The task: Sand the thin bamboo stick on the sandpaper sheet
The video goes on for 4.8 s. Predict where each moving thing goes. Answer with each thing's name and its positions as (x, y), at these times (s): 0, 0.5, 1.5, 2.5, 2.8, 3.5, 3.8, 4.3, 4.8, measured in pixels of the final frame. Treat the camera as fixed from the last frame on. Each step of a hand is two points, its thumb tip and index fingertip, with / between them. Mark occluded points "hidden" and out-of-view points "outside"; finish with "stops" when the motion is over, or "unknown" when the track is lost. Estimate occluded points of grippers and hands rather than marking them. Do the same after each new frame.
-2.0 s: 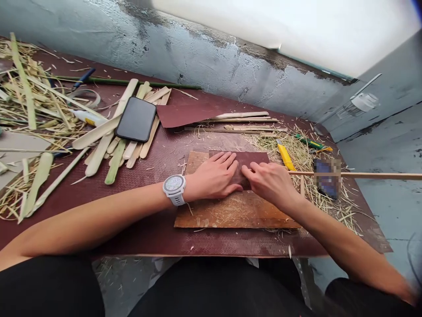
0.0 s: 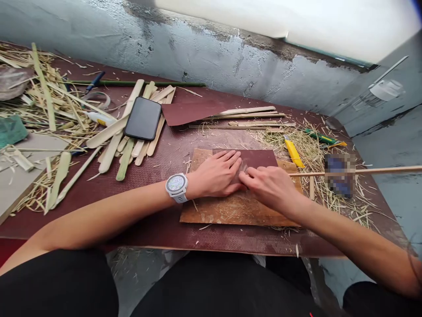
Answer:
thin bamboo stick: (333, 173) (337, 176) (334, 179) (318, 183) (326, 184) (329, 175) (329, 172) (337, 175) (330, 176)
right hand: (248, 176)/(246, 176) (250, 178)/(249, 178) (254, 179)/(248, 177) (256, 178)/(249, 177) (256, 177)/(249, 177) (257, 176)/(251, 176) (254, 180)/(251, 181) (261, 173)/(258, 175) (258, 178)/(255, 179)

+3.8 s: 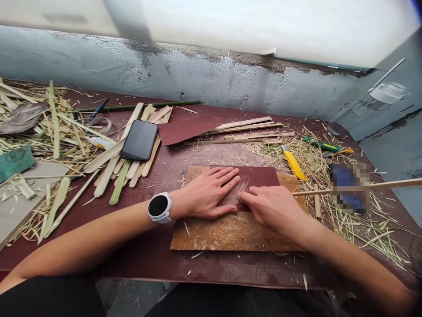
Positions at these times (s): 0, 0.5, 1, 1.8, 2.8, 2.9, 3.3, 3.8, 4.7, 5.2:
thin bamboo stick: (333, 190) (342, 194) (335, 196) (329, 209) (321, 195) (321, 185) (327, 195) (332, 188) (326, 190) (326, 190)
right hand: (252, 199)/(249, 200) (259, 190)/(256, 192) (255, 196)/(253, 197) (256, 195)/(250, 191) (249, 194)/(247, 197) (254, 189)/(251, 192) (255, 192)/(252, 195) (258, 189)/(254, 191) (256, 190)/(252, 193) (250, 194)/(248, 196)

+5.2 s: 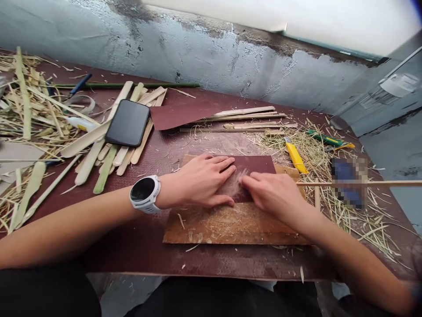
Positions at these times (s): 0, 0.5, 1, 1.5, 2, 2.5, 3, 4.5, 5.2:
thin bamboo stick: (334, 184) (332, 191) (337, 175) (330, 177) (335, 186) (338, 195) (340, 186) (337, 196) (339, 197)
right hand: (251, 187)/(248, 189) (251, 181)/(247, 182) (250, 173)/(248, 175) (247, 185)/(239, 183) (255, 179)/(248, 176) (255, 185)/(247, 182) (258, 168)/(262, 171) (259, 182)/(253, 179) (264, 182)/(260, 182)

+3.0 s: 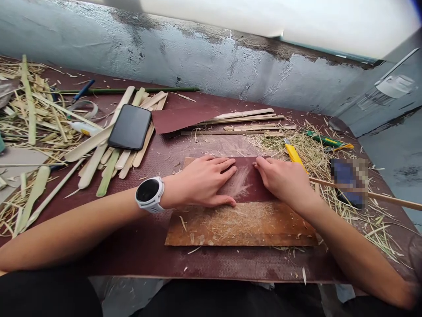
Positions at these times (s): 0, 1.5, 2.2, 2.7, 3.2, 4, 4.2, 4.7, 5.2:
thin bamboo stick: (340, 187) (337, 197) (339, 198) (337, 213) (340, 200) (338, 198) (329, 206) (334, 212) (336, 195)
right hand: (259, 170)/(262, 172) (260, 183)/(254, 181) (264, 183)/(260, 184) (257, 187)/(248, 183) (265, 179)/(257, 175) (261, 184)/(256, 181) (255, 187)/(247, 184) (259, 186)/(252, 182) (259, 186)/(254, 186)

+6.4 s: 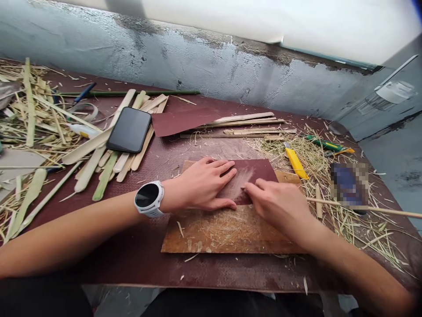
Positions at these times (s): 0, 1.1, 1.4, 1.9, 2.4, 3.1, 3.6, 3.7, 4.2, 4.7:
thin bamboo stick: (335, 203) (349, 197) (320, 188) (316, 184) (324, 182) (319, 178) (332, 181) (340, 180) (332, 166) (324, 170)
left hand: (237, 208)/(236, 172) (237, 208)/(237, 171) (244, 189)/(237, 171) (243, 177)/(248, 174) (245, 170)/(246, 171) (243, 172)/(245, 170) (243, 177)/(241, 175) (243, 186)/(241, 178) (242, 198)/(241, 176) (244, 207)/(240, 175)
right hand: (258, 188)/(254, 189) (262, 171)/(257, 170) (248, 179)/(243, 170) (252, 179)/(243, 168) (258, 173)/(250, 162) (255, 175)/(252, 167) (256, 175)/(250, 170) (254, 177)/(254, 177) (253, 180)/(263, 180) (247, 183)/(262, 183)

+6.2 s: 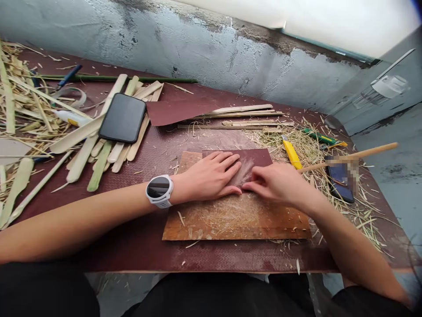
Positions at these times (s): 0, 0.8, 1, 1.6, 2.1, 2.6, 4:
thin bamboo stick: (320, 165) (347, 159) (331, 159) (337, 159) (323, 163) (336, 164) (342, 160)

